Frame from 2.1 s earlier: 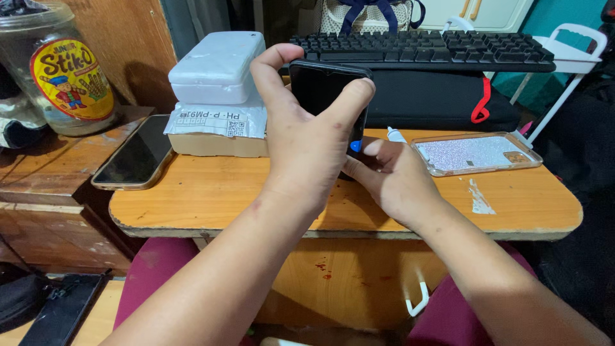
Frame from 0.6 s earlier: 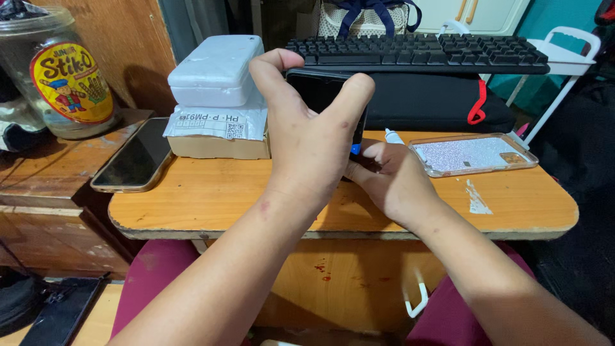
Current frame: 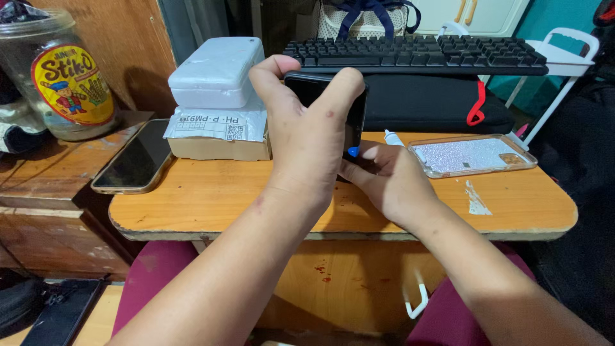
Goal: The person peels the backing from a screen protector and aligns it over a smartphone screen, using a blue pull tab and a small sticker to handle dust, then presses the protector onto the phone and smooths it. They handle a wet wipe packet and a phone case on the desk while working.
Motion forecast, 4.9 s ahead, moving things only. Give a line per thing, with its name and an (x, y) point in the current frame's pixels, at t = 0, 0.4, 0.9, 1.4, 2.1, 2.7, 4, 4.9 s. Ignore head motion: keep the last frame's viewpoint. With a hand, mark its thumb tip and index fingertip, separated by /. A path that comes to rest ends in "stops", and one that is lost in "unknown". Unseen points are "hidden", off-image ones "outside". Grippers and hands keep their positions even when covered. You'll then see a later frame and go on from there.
black smartphone with blue pull tab: (329, 117) (328, 119) (331, 119) (332, 121) (332, 122) (330, 124) (330, 132) (305, 118)
left hand: (352, 79)/(297, 63) (347, 83)/(297, 61) (344, 81)/(300, 63) (341, 80)/(304, 61) (314, 72)/(306, 67) (292, 65)/(303, 68) (316, 140)/(317, 142) (298, 128)/(297, 128)
right hand: (340, 166)/(337, 165) (340, 167)/(337, 167) (339, 166)/(336, 165) (337, 166)/(344, 173) (340, 166)/(354, 180) (337, 166)/(336, 165) (369, 135)/(352, 147) (349, 147)/(355, 159)

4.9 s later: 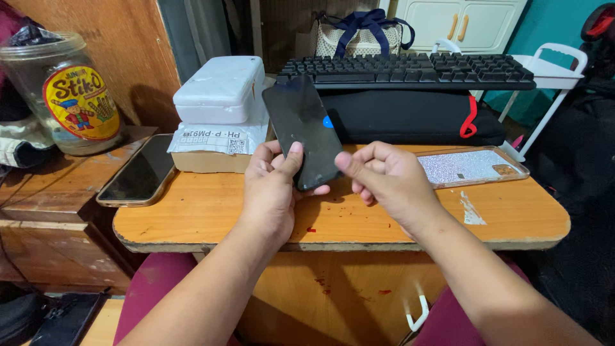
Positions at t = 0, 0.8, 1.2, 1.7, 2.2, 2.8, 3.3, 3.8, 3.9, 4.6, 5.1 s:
black smartphone with blue pull tab: (304, 133) (303, 130) (303, 131) (302, 120) (304, 123) (305, 123) (304, 128) (306, 134) (307, 139) (297, 141) (305, 138)
left hand: (297, 142)/(295, 142) (300, 146)/(293, 144) (320, 155)/(294, 123) (331, 179)/(294, 127) (328, 178)/(294, 135) (328, 179)/(295, 137) (296, 136)/(299, 138) (298, 136)/(298, 135) (299, 132)/(298, 133) (289, 133)/(292, 126) (307, 139)/(304, 121)
right hand: (345, 160)/(352, 172) (363, 156)/(347, 161) (348, 172)/(340, 165) (345, 183)/(340, 173) (344, 183)/(338, 174) (344, 185)/(339, 176) (340, 184)/(335, 173) (341, 177)/(342, 183) (344, 175)/(342, 183) (355, 151)/(362, 170) (349, 163)/(356, 182)

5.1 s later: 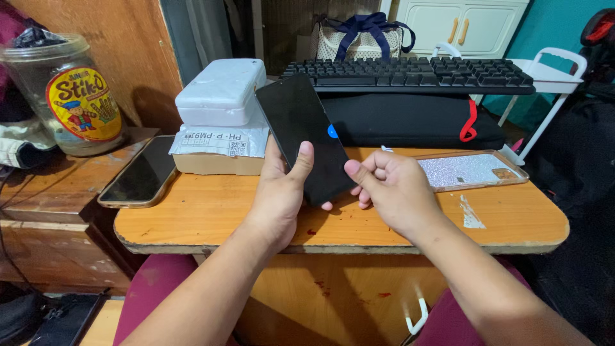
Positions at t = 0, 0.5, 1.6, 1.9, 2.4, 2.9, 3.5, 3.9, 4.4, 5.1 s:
black smartphone with blue pull tab: (306, 140) (297, 139) (297, 141) (306, 152) (309, 156) (312, 156) (339, 160) (354, 147) (357, 145) (364, 140)
left hand: (308, 142)/(305, 124) (292, 138)/(295, 129) (290, 136)/(295, 130) (290, 135)/(307, 151) (297, 140)/(308, 160) (299, 145)/(305, 162) (299, 127)/(336, 149) (340, 164)/(293, 123) (326, 162)/(303, 135) (302, 151)/(309, 158)
right hand: (350, 166)/(356, 184) (356, 154)/(374, 173) (367, 145)/(372, 181) (358, 163)/(348, 151) (350, 178)/(344, 163) (377, 150)/(366, 161) (366, 143)/(363, 149) (385, 143)/(380, 146) (385, 147)/(384, 148) (394, 145)/(389, 147)

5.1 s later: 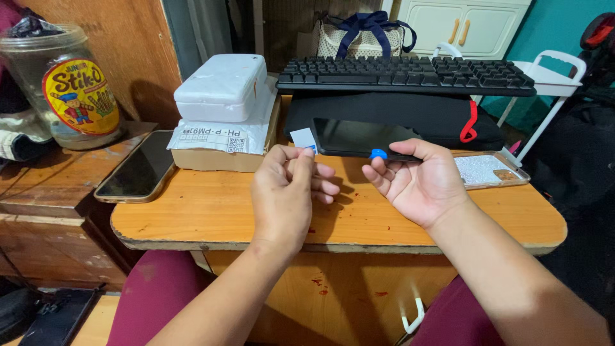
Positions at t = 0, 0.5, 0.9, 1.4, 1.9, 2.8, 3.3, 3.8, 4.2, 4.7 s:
left hand: (306, 150)/(312, 157) (325, 154)/(328, 163) (319, 148)/(325, 168) (311, 139)/(319, 178) (325, 148)/(331, 171) (301, 145)/(304, 173) (315, 149)/(326, 155) (312, 147)/(313, 167) (306, 151)/(313, 166) (316, 152)/(320, 166)
right hand: (397, 145)/(392, 147) (403, 146)/(399, 154) (401, 147)/(405, 157) (396, 148)/(403, 157) (402, 147)/(399, 157) (390, 148)/(402, 159) (406, 147)/(394, 147) (398, 148)/(405, 157) (395, 149)/(398, 155) (409, 147)/(398, 149)

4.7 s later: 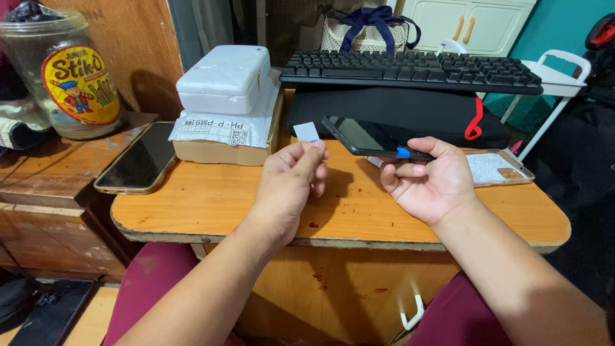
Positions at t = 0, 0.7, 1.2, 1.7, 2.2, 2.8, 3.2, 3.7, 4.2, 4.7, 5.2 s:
black smartphone with blue pull tab: (375, 139) (374, 148) (367, 156) (362, 156) (374, 151) (370, 151) (368, 155) (367, 153) stops
left hand: (321, 146)/(325, 160) (349, 166)/(335, 130) (314, 136)/(334, 144) (358, 157)/(341, 137) (381, 167)/(351, 130) (374, 163)/(350, 131) (369, 170)/(345, 133) (364, 167)/(347, 133) (355, 162)/(345, 133) (363, 172)/(346, 131) (367, 184)/(342, 128)
right hand: (415, 143)/(403, 145) (412, 146)/(399, 145) (401, 136)/(398, 143) (390, 136)/(391, 147) (395, 137)/(384, 144) (396, 138)/(381, 145) (393, 141)/(376, 142) (394, 141)/(377, 145) (390, 140)/(371, 144) (392, 139)/(382, 141) (393, 137)/(379, 143)

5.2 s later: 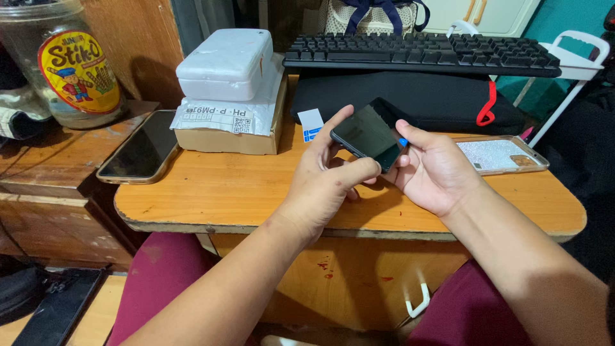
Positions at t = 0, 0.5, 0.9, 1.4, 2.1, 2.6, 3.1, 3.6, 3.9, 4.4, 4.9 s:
black smartphone with blue pull tab: (371, 135) (368, 131) (368, 131) (372, 132) (372, 134) (387, 134) (388, 124) (435, 110) (437, 112) (434, 105) (434, 100)
left hand: (375, 170)/(347, 112) (397, 170)/(342, 98) (392, 164)/(347, 110) (370, 156)/(350, 112) (332, 133)/(346, 152) (380, 155)/(363, 132) (385, 132)/(371, 121) (447, 127)/(422, 119) (458, 122)/(433, 113) (427, 100)/(378, 86) (436, 86)/(388, 85)
right hand: (401, 121)/(386, 128) (402, 124)/(378, 127) (399, 121)/(372, 126) (399, 120)/(380, 123) (401, 126)/(383, 133) (405, 123)/(401, 135) (422, 94)/(378, 136) (474, 94)/(390, 111) (479, 89)/(390, 110) (476, 107)/(387, 110) (476, 110)/(408, 103)

